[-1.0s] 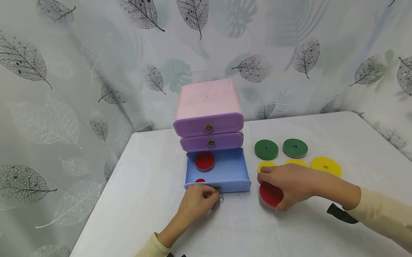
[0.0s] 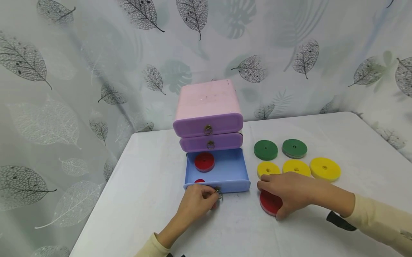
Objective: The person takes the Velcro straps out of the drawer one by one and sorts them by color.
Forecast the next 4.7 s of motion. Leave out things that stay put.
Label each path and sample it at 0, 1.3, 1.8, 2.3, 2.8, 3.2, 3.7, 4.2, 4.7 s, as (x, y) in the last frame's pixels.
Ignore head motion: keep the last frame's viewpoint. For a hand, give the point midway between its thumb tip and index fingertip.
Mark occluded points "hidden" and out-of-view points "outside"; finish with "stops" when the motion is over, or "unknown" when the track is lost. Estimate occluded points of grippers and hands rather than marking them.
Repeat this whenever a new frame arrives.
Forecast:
red Velcro strap roll: (204, 162) (204, 162) (204, 164) (205, 168) (207, 173) (211, 172) (214, 169) (219, 165) (229, 160)
right hand: (269, 206) (213, 172) (205, 169) (205, 173) (207, 179) (210, 178) (212, 175) (217, 171) (227, 165)

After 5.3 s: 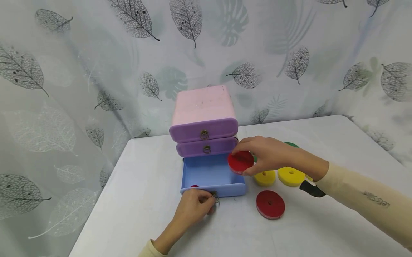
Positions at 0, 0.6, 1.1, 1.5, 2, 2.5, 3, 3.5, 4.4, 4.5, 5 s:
red Velcro strap roll: (241, 162) (260, 163) (272, 169) (282, 176) (296, 193) (302, 204) (302, 204) (302, 204) (300, 210) stops
right hand: (240, 166) (259, 167) (272, 170) (281, 180) (296, 196) (303, 207) (302, 208) (300, 207) (236, 165) (229, 167) (205, 177)

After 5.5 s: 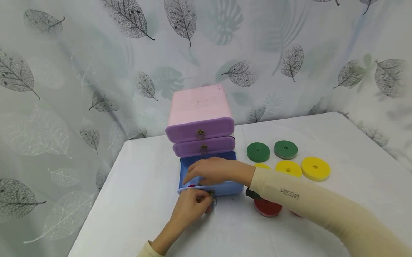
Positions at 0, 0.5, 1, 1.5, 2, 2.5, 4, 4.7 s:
small red Velcro strap roll: (192, 186) (192, 186) (196, 183) (200, 181) (207, 173) (210, 167) (243, 160) (274, 165)
blue plastic drawer: (210, 176) (210, 177) (210, 177) (210, 177) (210, 177) (210, 177) (210, 166) (208, 162)
left hand: (213, 201) (212, 202) (212, 202) (212, 202) (212, 202) (212, 202) (213, 179) (211, 171)
right hand: (194, 185) (192, 188) (199, 187) (203, 186) (206, 178) (209, 172) (243, 164) (273, 170)

